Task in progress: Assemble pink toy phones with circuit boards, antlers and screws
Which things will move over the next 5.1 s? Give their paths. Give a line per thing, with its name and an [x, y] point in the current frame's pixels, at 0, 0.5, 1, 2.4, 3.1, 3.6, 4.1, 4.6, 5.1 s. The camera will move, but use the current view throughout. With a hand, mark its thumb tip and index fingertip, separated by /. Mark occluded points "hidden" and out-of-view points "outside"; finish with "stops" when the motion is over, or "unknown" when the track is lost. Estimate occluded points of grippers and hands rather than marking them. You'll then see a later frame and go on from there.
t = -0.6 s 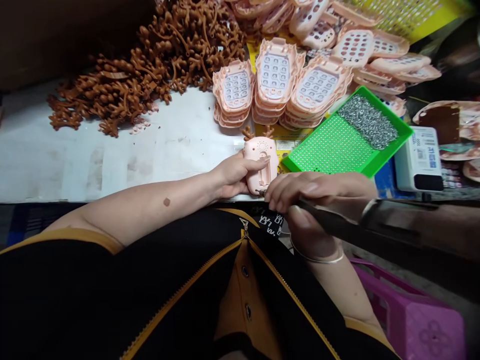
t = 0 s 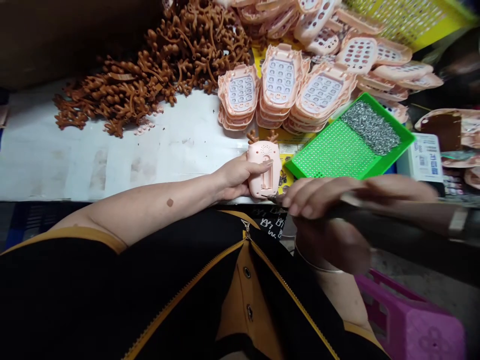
pink toy phone with antlers: [263, 168] [236, 180] [95, 202] hidden hidden hidden hidden hidden hidden
electric screwdriver: [394, 224] outside hidden hidden hidden hidden hidden hidden hidden
pink phone back shell: hidden hidden hidden hidden [84, 108] [87, 148] [88, 162] [108, 172] [140, 181]
brown circuit board: hidden hidden hidden hidden [166, 173] [160, 193] [155, 213] [126, 230] hidden
small round speaker: hidden hidden hidden hidden hidden hidden [172, 217] [171, 207] [140, 163]
left hand: [274, 166]/[276, 160] [229, 183]/[252, 172] [56, 214]/[107, 183] unknown

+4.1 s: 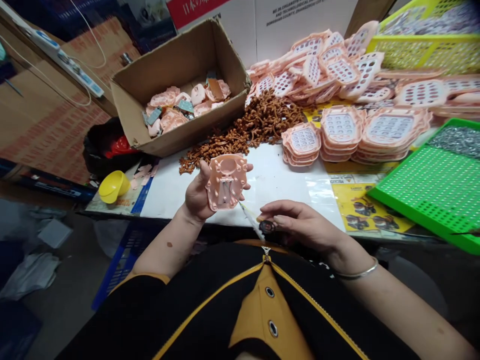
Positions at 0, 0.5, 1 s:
pink phone back shell: [227, 181] [231, 188] [241, 198]
brown circuit board: [253, 222] [237, 230] hidden
small round speaker: [267, 227] [272, 214] [245, 185]
left hand: [206, 153]/[240, 158] [218, 163]/[245, 168] [235, 167]/[256, 178]
right hand: [274, 220]/[263, 212] [272, 218]/[266, 200] [247, 187]/[251, 191]

